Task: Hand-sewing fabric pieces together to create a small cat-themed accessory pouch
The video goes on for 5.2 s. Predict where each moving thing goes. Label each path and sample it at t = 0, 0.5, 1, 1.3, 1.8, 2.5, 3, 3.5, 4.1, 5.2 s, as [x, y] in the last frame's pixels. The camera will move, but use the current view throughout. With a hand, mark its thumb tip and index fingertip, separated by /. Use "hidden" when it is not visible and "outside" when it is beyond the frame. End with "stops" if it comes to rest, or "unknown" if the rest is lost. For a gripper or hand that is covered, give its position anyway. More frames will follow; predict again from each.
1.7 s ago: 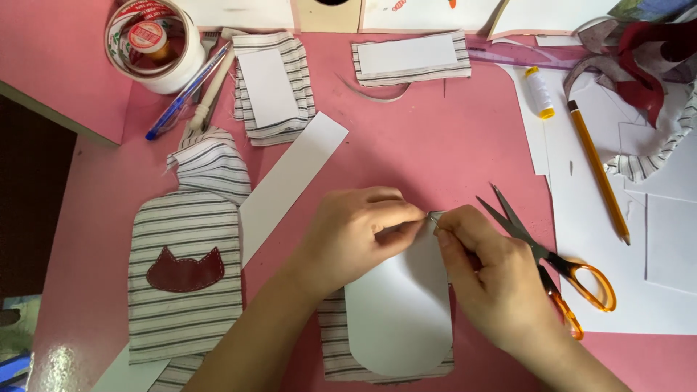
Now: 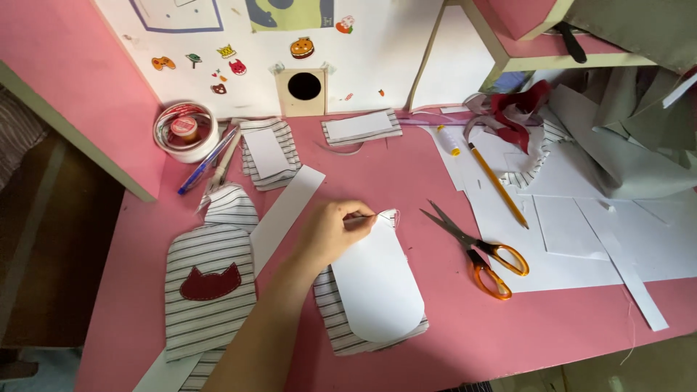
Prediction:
striped fabric piece with rounded white paper template: [372, 281] [372, 277] [373, 278] [376, 284] [382, 289] [379, 306] [382, 304] [380, 302] [379, 280] [369, 259]
left hand: [374, 223]/[373, 220] [373, 219]/[373, 218] [373, 221]/[374, 217] [381, 225]/[381, 223] [384, 224]/[386, 218] [392, 243]/[394, 241] [394, 244]/[396, 241] [391, 243]/[392, 239] [380, 224]/[381, 221] [382, 223]/[382, 224]

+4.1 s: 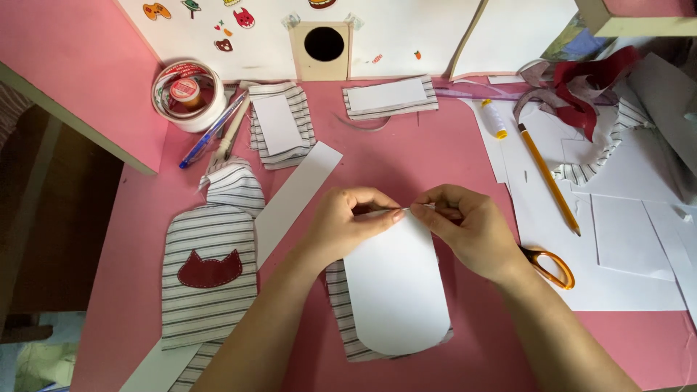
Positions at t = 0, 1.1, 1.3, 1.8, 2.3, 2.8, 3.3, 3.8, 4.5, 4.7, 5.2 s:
striped fabric piece with rounded white paper template: [393, 281] [383, 259] [381, 258] [384, 259] [382, 258] [381, 250] [383, 265] [382, 267] [377, 275] stops
sewing needle with white thread: hidden [425, 210] [417, 212] [410, 211] [411, 214] [420, 217] [417, 224] [414, 223] hidden hidden hidden
right hand: [414, 211]/[414, 208] [434, 203]/[428, 200] [427, 203]/[419, 204] [421, 210]/[419, 209] [421, 215]/[420, 211] [435, 211]/[425, 206] [441, 216]/[421, 213] [436, 217]/[420, 217] [422, 218]/[412, 219] stops

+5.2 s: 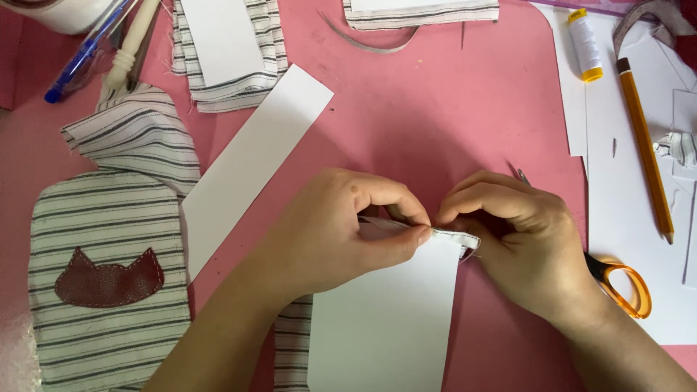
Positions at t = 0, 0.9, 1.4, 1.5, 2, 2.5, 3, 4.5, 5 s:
striped fabric piece with rounded white paper template: [380, 322] [379, 324] [382, 325] [382, 325] [380, 320] [380, 324] [381, 328] [392, 323] [395, 314]
left hand: [421, 232]/[427, 244] [417, 232]/[423, 245] [418, 232]/[425, 244] [419, 233]/[424, 242] [425, 227]/[425, 237] [429, 229]/[427, 236] [430, 242]/[426, 245] [425, 219]/[418, 224] [424, 209]/[418, 214]
right hand: [453, 222]/[441, 221] [443, 221]/[440, 223] [449, 220]/[442, 227] [448, 220]/[444, 228] [453, 227]/[440, 211] [464, 227]/[439, 220] [468, 239]/[438, 221] outside/[681, 307] [614, 222]/[603, 182]

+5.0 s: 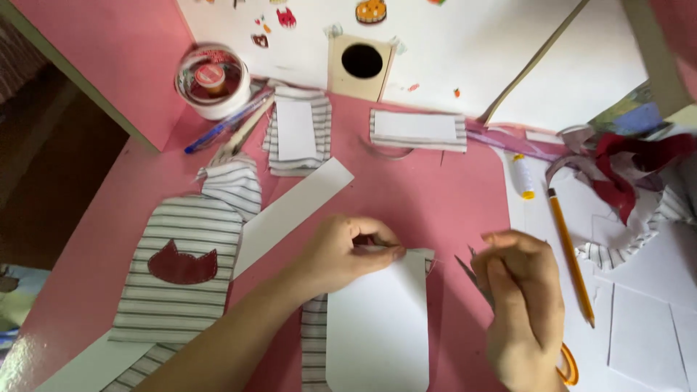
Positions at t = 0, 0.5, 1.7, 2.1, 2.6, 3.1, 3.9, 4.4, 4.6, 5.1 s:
striped fabric piece with rounded white paper template: [374, 322] [373, 319] [369, 321] [362, 311] [360, 306] [364, 303] [370, 300] [366, 305] [366, 321] [376, 318]
left hand: [401, 253]/[398, 257] [402, 252]/[401, 258] [393, 260]/[400, 251] [381, 247]/[386, 241] [381, 238]/[385, 238] [379, 237]/[382, 236] [369, 233]/[366, 226] [379, 239]/[376, 233] [388, 254]/[388, 249] [392, 251]/[394, 246]
right hand: [500, 268]/[491, 244] [438, 262]/[436, 237] [412, 263]/[414, 269] [440, 248]/[456, 246] [408, 265]/[444, 264] [417, 268]/[445, 264] [414, 275]/[429, 271] [409, 265]/[450, 263] [404, 266]/[442, 264] [410, 264]/[444, 264]

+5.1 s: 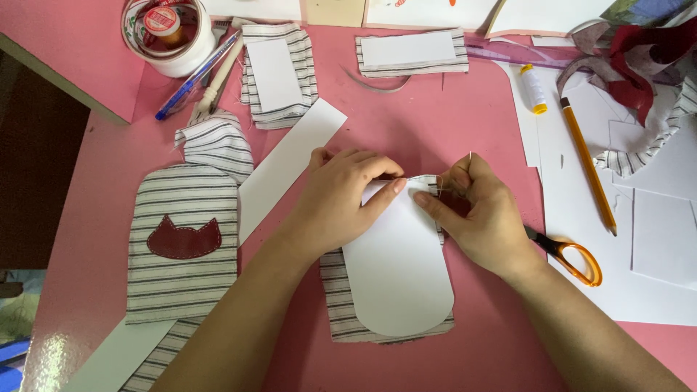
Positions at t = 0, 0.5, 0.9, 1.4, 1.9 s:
left hand: [400, 186]/[401, 181] [393, 179]/[396, 161] [386, 214]/[391, 216] [421, 282]/[413, 228] [424, 287]/[417, 232]
right hand: [420, 199]/[456, 193] [414, 202]/[455, 197] [406, 202]/[454, 188] [440, 189]/[461, 194] [426, 232]/[445, 200]

